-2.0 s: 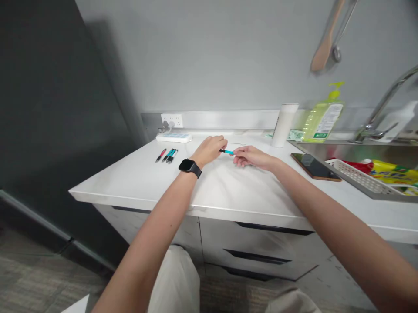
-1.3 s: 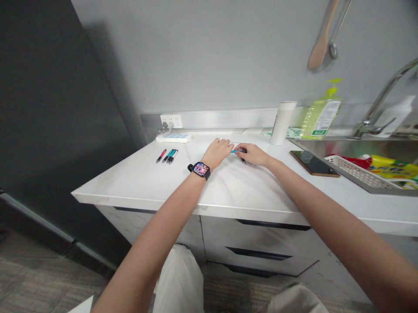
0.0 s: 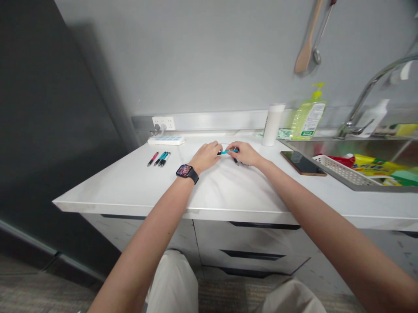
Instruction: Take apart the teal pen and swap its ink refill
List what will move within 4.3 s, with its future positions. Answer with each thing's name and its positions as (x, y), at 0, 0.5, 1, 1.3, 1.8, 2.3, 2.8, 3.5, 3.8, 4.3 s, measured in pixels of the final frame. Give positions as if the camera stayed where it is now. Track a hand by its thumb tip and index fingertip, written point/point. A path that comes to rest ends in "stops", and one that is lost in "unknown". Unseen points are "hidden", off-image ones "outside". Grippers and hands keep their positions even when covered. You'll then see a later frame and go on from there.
teal pen barrel: (228, 151) (228, 152) (229, 152) (228, 152) (228, 148) (228, 147) (234, 145) (231, 155) (228, 153) (221, 162)
black pen tip section: (219, 153) (216, 153) (216, 155) (215, 155) (214, 157) (212, 159) (210, 160) hidden hidden hidden
white ink refill: hidden hidden hidden hidden hidden hidden (221, 154) (214, 160) (215, 160) (218, 153)
left hand: (219, 156)/(222, 153) (219, 157)/(217, 153) (222, 152)/(219, 153) (221, 155)/(218, 153) (222, 152)/(221, 156) (223, 156)/(221, 159) (220, 157)/(220, 160) (209, 164)/(209, 163) (208, 163)/(210, 163) (216, 154)/(218, 153)
right hand: (230, 153)/(226, 153) (229, 154)/(227, 151) (228, 155)/(227, 152) (225, 154)/(225, 151) (229, 146)/(231, 141) (230, 146)/(232, 138) (235, 145)/(239, 137) (229, 154)/(231, 144) (226, 150)/(229, 141) (223, 163)/(223, 160)

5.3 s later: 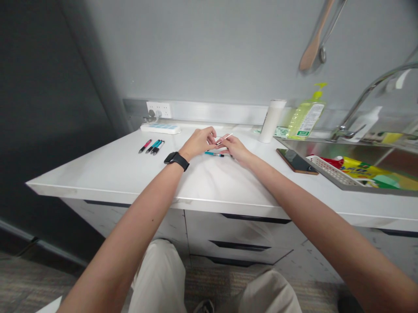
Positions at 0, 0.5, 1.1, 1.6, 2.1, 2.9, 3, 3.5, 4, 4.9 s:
white ink refill: (223, 139) (230, 135) (227, 138) (231, 134) (228, 136) (224, 143) (224, 144) (223, 156) (225, 162) (222, 162)
left hand: (217, 147)/(216, 140) (210, 149)/(211, 141) (214, 150)/(216, 144) (207, 152)/(211, 149) (206, 153)/(209, 153) (203, 150)/(205, 142) (201, 145)/(204, 142) (199, 147)/(203, 145) (199, 153)/(201, 149) (203, 152)/(204, 150)
right hand: (217, 138)/(220, 142) (225, 131)/(227, 135) (223, 133)/(223, 136) (227, 131)/(226, 135) (225, 135)/(223, 139) (219, 141)/(218, 145) (217, 143)/(217, 145) (215, 151)/(213, 143) (216, 159)/(214, 156) (220, 155)/(216, 158)

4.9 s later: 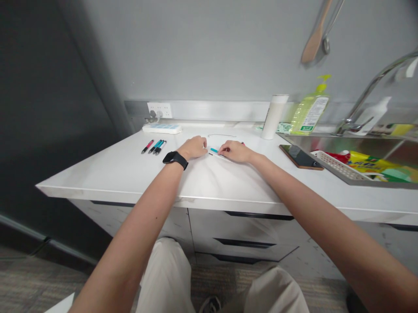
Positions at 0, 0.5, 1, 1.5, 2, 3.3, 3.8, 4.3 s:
left hand: (204, 151)/(205, 148) (207, 153)/(212, 156) (209, 154)/(214, 155) (204, 153)/(209, 154) (206, 154)/(210, 157) (207, 150)/(209, 147) (209, 149)/(211, 148) (211, 149)/(214, 148)
right hand: (222, 153)/(218, 156) (221, 153)/(219, 155) (219, 159)/(221, 160) (223, 159)/(224, 161) (220, 159)/(221, 161) (214, 156)/(213, 157) (221, 145)/(219, 147) (222, 144)/(219, 147)

